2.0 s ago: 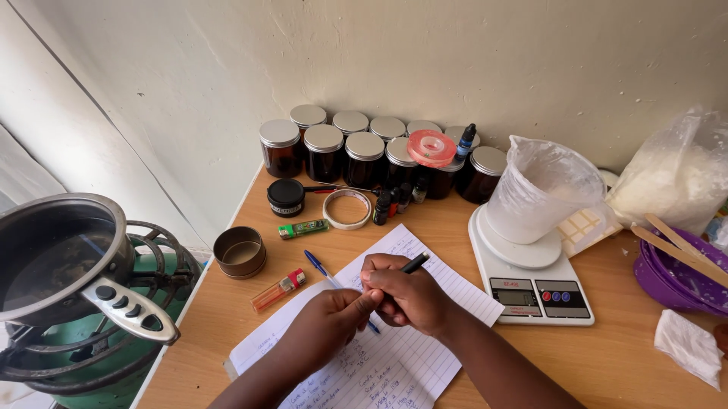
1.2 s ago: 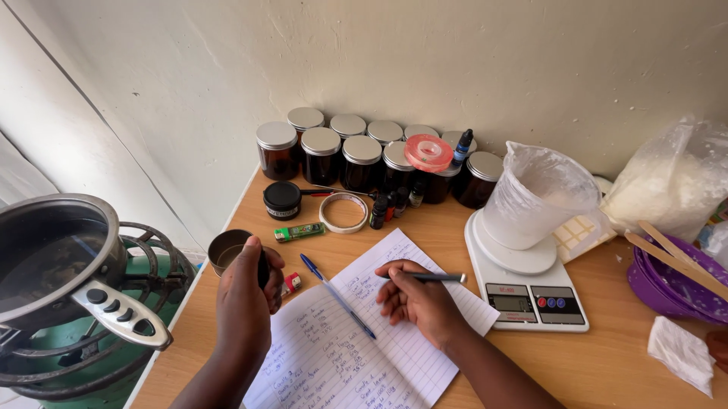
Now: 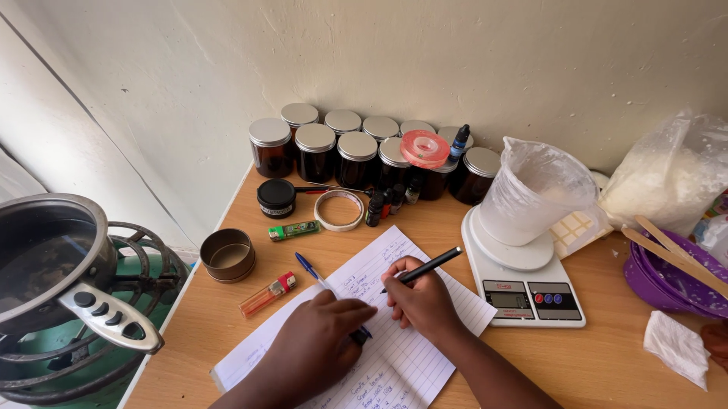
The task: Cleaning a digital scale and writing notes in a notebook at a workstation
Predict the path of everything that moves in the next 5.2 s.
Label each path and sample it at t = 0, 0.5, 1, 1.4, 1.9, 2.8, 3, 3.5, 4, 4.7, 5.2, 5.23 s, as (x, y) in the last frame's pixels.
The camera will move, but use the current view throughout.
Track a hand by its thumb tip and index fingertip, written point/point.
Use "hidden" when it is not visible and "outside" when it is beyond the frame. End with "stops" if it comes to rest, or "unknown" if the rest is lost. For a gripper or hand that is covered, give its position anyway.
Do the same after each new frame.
black marker pen: (422, 269) (418, 271) (419, 272) (420, 272) (427, 268) (421, 292) (421, 292) (395, 296) (402, 306) (310, 255) stops
black pen cap: (358, 335) (356, 338) (356, 338) (357, 338) (356, 325) (350, 297) (349, 296) (350, 301) (367, 309) hidden hidden hidden
blue ballpoint pen: (329, 290) (329, 290) (329, 290) (329, 290) (329, 290) (329, 290) (329, 290) (329, 290) (329, 290) (337, 298) (419, 232) (438, 235)
left hand: (351, 339)/(375, 309) (350, 344)/(371, 324) (351, 345)/(371, 323) (351, 344)/(371, 324) (352, 340)/(371, 312) (350, 302)/(352, 292) (350, 301)/(352, 289) (353, 312)/(359, 299) (358, 312)/(365, 306) (301, 272)/(303, 254) (296, 277)/(303, 256) (298, 280)/(307, 260)
right hand: (382, 276)/(388, 284) (380, 278)/(391, 290) (381, 280)/(391, 292) (381, 280)/(390, 291) (384, 274)/(396, 287) (402, 282)/(393, 288) (401, 279)/(393, 287) (423, 273)/(368, 286) (412, 283)/(389, 323) (357, 327)/(363, 315) (410, 281)/(422, 283) (405, 281)/(416, 284)

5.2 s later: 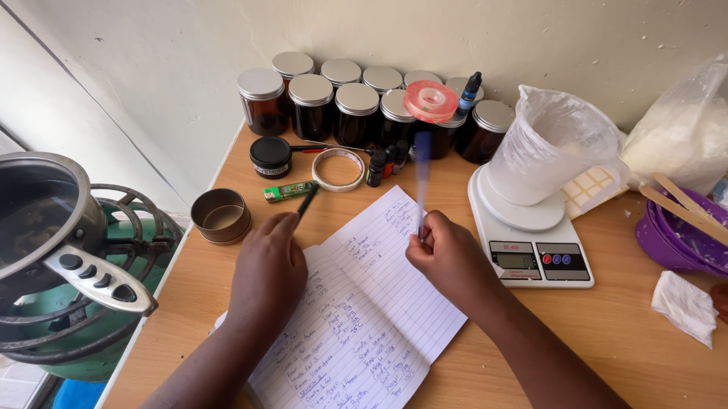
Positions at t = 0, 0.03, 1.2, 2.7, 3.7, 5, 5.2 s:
black marker pen: (305, 206) (308, 211) (318, 223) stops
blue ballpoint pen: (422, 191) (442, 194) (412, 241) (420, 238) (424, 236) (426, 233) (442, 227)
left hand: (291, 240)/(299, 218) (294, 242)/(303, 222) (344, 290)/(364, 286) (347, 297)/(366, 291) stops
right hand: (411, 243)/(424, 245) (406, 243)/(418, 246) (366, 253)/(380, 268) (372, 254)/(386, 268) (375, 249)/(387, 265) (382, 246)/(395, 261) (389, 238)/(401, 253)

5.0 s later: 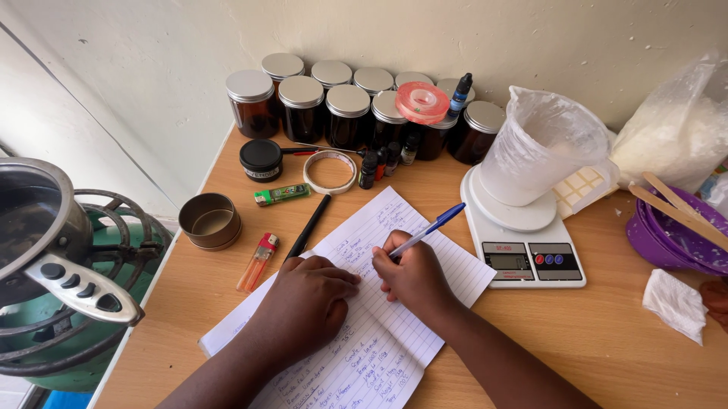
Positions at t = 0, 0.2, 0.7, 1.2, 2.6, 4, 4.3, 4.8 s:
blue ballpoint pen: (419, 235) (434, 229) (419, 248) (416, 248) (422, 245) (426, 241) stops
right hand: (374, 249)/(388, 264) (381, 241)/(393, 256) (367, 260)/(380, 275) (364, 263)/(379, 279) (371, 259)/(384, 274) (374, 255)/(388, 270) stops

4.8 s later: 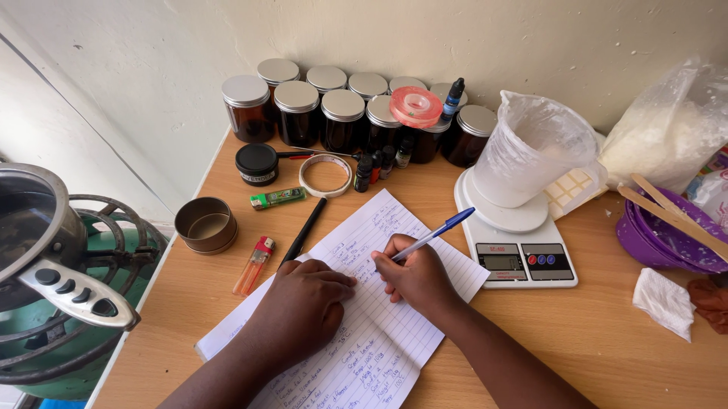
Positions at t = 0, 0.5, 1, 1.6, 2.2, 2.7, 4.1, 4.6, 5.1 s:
left hand: (337, 304)/(355, 296) (337, 304)/(355, 296) (336, 303)/(355, 296) (337, 305)/(355, 296) (336, 304)/(356, 296) (336, 303)/(356, 295) (341, 321)/(369, 309) stops
right hand: (373, 254)/(387, 269) (376, 253)/(389, 268) (376, 252)/(390, 268) (380, 250)/(392, 265) (382, 250)/(393, 264) (381, 248)/(392, 265) (364, 269)/(381, 285) (368, 266)/(383, 282) (370, 265)/(384, 280)

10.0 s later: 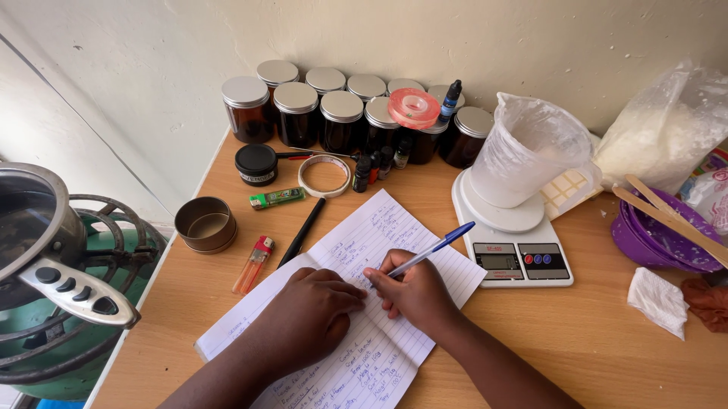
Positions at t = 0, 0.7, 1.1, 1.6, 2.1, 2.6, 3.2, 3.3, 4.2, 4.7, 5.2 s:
blue ballpoint pen: (422, 254) (425, 252) (426, 253) (428, 252) (432, 249) (432, 248) (433, 245) (433, 247) (430, 264) stops
right hand: (365, 273)/(381, 288) (370, 270)/(388, 284) (371, 269)/(389, 283) (373, 267)/(390, 282) (376, 262)/(392, 277) (378, 264)/(396, 277) (381, 259)/(397, 275) (380, 260)/(397, 276) (373, 280)/(389, 288) (374, 278)/(389, 288) (376, 274)/(390, 287)

